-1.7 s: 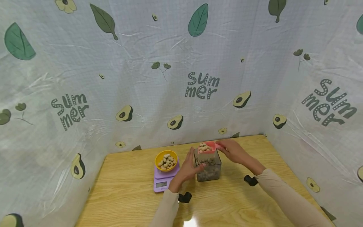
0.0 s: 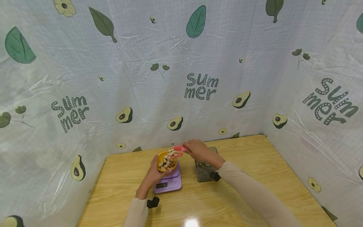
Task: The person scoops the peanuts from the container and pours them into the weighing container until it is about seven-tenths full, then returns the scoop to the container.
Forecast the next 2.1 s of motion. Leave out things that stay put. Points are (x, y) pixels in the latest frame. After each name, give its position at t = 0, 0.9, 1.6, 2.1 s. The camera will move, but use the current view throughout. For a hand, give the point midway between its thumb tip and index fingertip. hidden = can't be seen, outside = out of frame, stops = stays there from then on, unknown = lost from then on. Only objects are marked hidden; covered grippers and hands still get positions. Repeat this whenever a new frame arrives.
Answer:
pink plastic scoop: (178, 151) (174, 149) (193, 142) (207, 156)
left hand: (161, 162) (161, 163) (159, 159) (164, 155)
right hand: (180, 149) (176, 145) (198, 142) (211, 153)

